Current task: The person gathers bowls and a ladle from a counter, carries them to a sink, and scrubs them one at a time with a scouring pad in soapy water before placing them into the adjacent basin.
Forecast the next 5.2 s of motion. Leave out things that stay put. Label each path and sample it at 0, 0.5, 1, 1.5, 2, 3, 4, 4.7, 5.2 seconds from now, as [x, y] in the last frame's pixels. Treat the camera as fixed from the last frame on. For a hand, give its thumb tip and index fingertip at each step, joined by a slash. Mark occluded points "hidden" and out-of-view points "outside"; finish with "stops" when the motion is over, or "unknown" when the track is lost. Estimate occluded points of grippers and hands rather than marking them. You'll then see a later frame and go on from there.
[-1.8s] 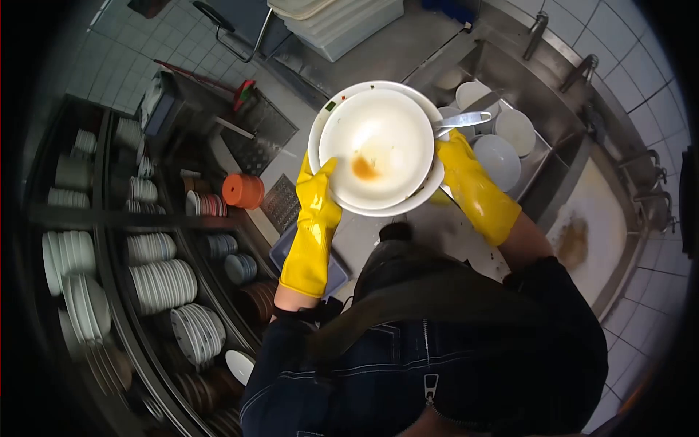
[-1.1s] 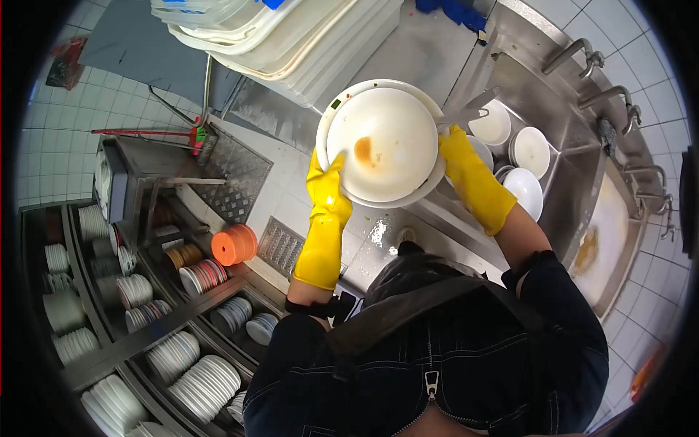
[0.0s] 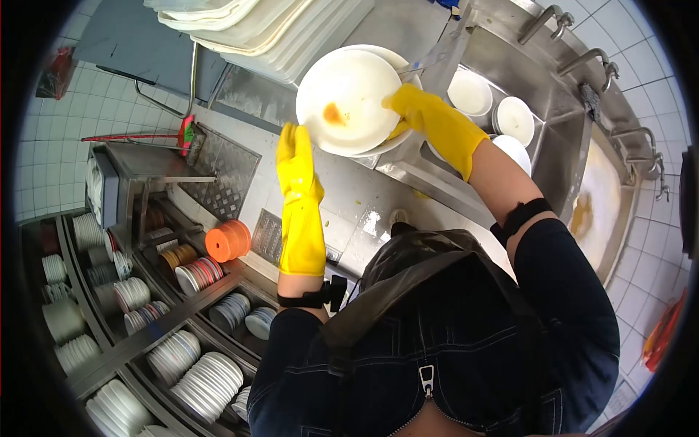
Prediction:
white bowl with orange sauce stain: [349, 102] [513, 154] [579, 224] [602, 214] [545, 183] [581, 218] [577, 225] [577, 220] [573, 215]
gray steel scouring pad: [591, 103] [591, 103] [591, 103] [591, 103] [586, 93] [580, 223] [563, 195] [565, 226] [575, 214]
left hand: [304, 130]/[293, 126] [491, 167]/[472, 145] [585, 226]/[575, 212] [595, 217]/[587, 196] [545, 198]/[539, 188] [580, 221]/[574, 201] [579, 217]/[572, 203] [579, 209]/[570, 200] [575, 204]/[568, 198]
right hand: [380, 100]/[380, 96] [555, 176]/[529, 171] [614, 235]/[606, 225] [617, 143]/[615, 132] [592, 106]/[593, 98] [583, 228]/[581, 223] [563, 199]/[564, 194] [573, 218]/[569, 216] [580, 223]/[576, 219]

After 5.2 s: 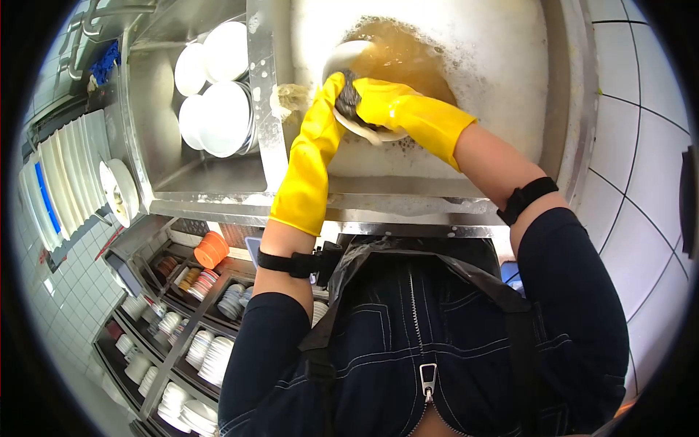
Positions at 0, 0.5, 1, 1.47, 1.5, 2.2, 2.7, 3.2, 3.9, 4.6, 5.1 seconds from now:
white bowl with orange sauce stain: [369, 92] [370, 95] [365, 102] [363, 93] [363, 93] [376, 103] [364, 113] [370, 125] [363, 125] [359, 85] [359, 78]
gray steel scouring pad: [349, 96] [362, 64] [375, 78] [373, 40] [370, 43] [376, 73] [395, 84] [390, 102] [347, 71] [398, 91] [413, 75]
left hand: [341, 78]/[346, 72] [352, 87]/[345, 68] [347, 107]/[339, 76] [358, 111]/[350, 68] [360, 111]/[352, 68] [373, 125]/[349, 80] [381, 127]/[372, 125] [381, 122]/[372, 121] [365, 105]/[363, 99] [333, 70]/[341, 66] [315, 75]/[337, 66]
right hand: [366, 108]/[364, 102] [364, 85]/[365, 76] [401, 79]/[397, 68] [399, 50]/[394, 38] [398, 51]/[389, 43] [401, 97]/[396, 78] [409, 108]/[410, 96] [395, 124]/[405, 108] [357, 87]/[363, 65] [392, 77]/[403, 75] [407, 64]/[426, 65]

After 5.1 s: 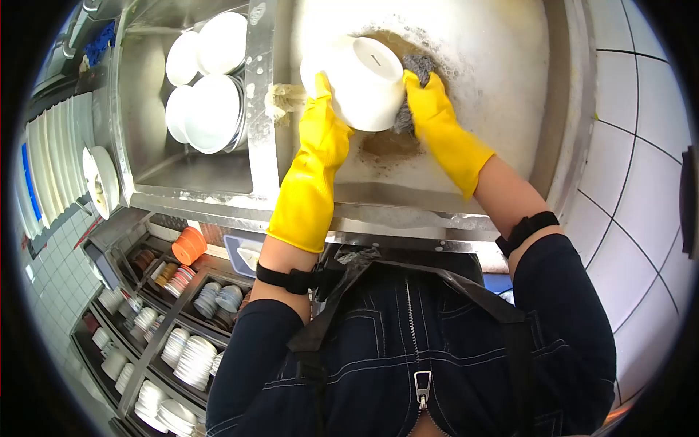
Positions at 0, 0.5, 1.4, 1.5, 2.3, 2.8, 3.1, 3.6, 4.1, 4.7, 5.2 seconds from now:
white bowl with orange sauce stain: [358, 83] [361, 92] [323, 69] [303, 71] [226, 95] [208, 109] [203, 111] stops
pair of metal ladles: [98, 182] [98, 182] [98, 182] [98, 182] [98, 182] [98, 182] [98, 182] [94, 177] [65, 198] [134, 130] [163, 90]
gray steel scouring pad: [413, 85] [392, 56] [461, 85] [464, 79] [363, 145] [387, 139] [383, 113] [352, 112] [330, 110] [393, 141] [385, 160]
left hand: [315, 77]/[338, 69] [343, 68]/[346, 65] [226, 105]/[249, 65] [211, 115]/[217, 68] [233, 133]/[231, 123] [200, 143]/[205, 142] [79, 170]/[75, 170] [92, 143]/[93, 138] [63, 178]/[60, 168] [164, 155]/[166, 151] [183, 139]/[183, 139]
right hand: [408, 73]/[426, 76] [388, 83]/[392, 62] [463, 79]/[472, 66] [459, 84]/[467, 72] [345, 140]/[364, 118] [363, 126]/[392, 106] [361, 96]/[389, 86] [330, 96]/[353, 84] [315, 106]/[339, 93] [374, 135]/[404, 119] [371, 149]/[388, 140]

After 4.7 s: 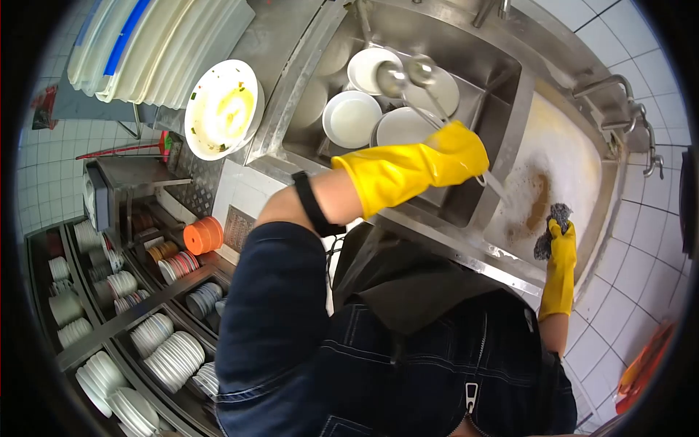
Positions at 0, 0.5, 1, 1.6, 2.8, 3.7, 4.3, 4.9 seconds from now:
pair of metal ladles: [437, 122] [458, 114] [466, 143] [466, 134] hidden hidden [528, 142] [483, 155]
gray steel scouring pad: [554, 227] [549, 235] [544, 236] [541, 231] [572, 252] [581, 250] [577, 247] [560, 235]
left hand: [471, 171]/[469, 168] [458, 163]/[458, 163] [454, 193]/[456, 192] [464, 187]/[464, 181] [519, 217]/[521, 221] [556, 195]/[553, 196] [533, 122]/[535, 118] [486, 197]/[493, 194]
right hand: [552, 222]/[557, 219] [547, 228]/[550, 226] [542, 232]/[544, 227] [539, 229]/[543, 225] [572, 251]/[571, 249] [582, 250]/[580, 244] [579, 243]/[577, 239] [560, 229]/[561, 225]

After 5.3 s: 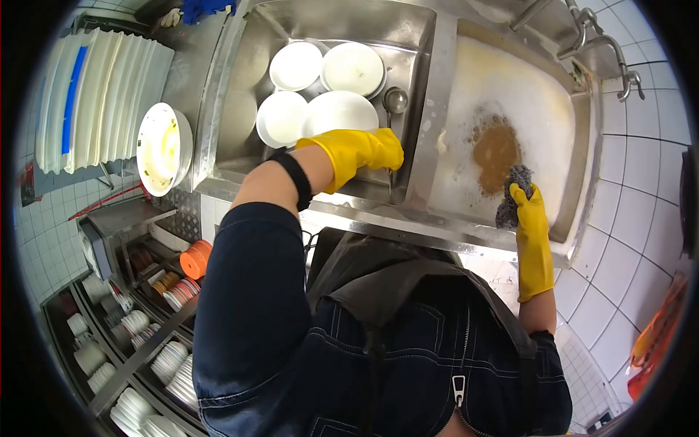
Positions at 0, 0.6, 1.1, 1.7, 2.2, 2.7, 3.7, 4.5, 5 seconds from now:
large white bowl with green food scraps: [163, 149] [163, 149] [163, 149] [177, 138] [178, 141] [222, 126] [500, 150] [492, 153] [479, 152]
pair of metal ladles: [393, 129] [392, 125] [401, 90] [401, 90] [401, 90] [401, 90] hidden hidden hidden
gray steel scouring pad: [514, 192] [504, 190] [507, 182] [504, 164] [479, 156] [413, 117] [534, 177] [525, 156] [518, 142]
left hand: [387, 166]/[391, 166] [394, 165]/[390, 159] [396, 137]/[401, 134] [180, 175]/[185, 166] [176, 176]/[175, 169] [223, 177]/[217, 166] [470, 160]/[467, 127] [469, 155]/[467, 127] [462, 157]/[449, 135]
right hand: [513, 186]/[515, 182] [503, 183]/[505, 179] [504, 174]/[506, 168] [501, 147]/[502, 142] [477, 138]/[480, 132] [406, 117]/[415, 104] [532, 158]/[527, 152] [523, 157]/[525, 159] [518, 152]/[520, 142]

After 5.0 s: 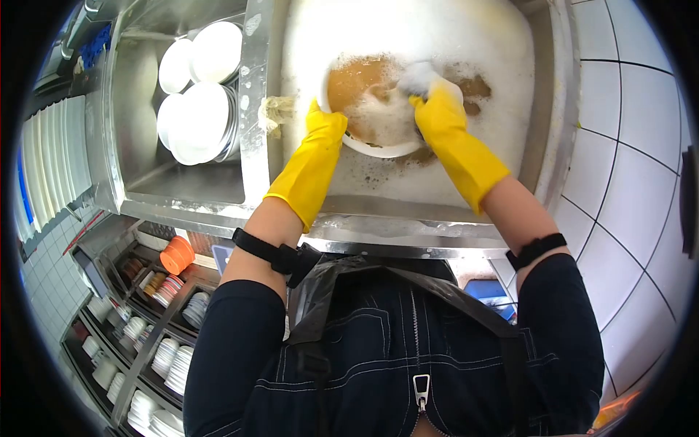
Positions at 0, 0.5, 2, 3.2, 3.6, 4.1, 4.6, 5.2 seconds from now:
large white bowl with green food scraps: [377, 104] [381, 131] hidden [357, 127] [357, 132] [359, 114] [370, 99] [399, 117]
gray steel scouring pad: [417, 80] [343, 80] [339, 114] hidden [361, 82] [364, 92] [368, 104] [439, 101]
left hand: [345, 117]/[327, 91] [336, 133]/[327, 113] [326, 129]/[318, 111] [324, 118]/[326, 88] [322, 123]/[322, 98] [325, 115]/[331, 84] [329, 114]/[347, 88] [365, 110]/[401, 104]
right hand: [421, 96]/[421, 79] [351, 95]/[357, 74] [343, 134]/[347, 131] [387, 156]/[384, 153] [366, 91]/[364, 76] [376, 167]/[371, 162] [378, 117]/[380, 97] [448, 110]/[447, 88]

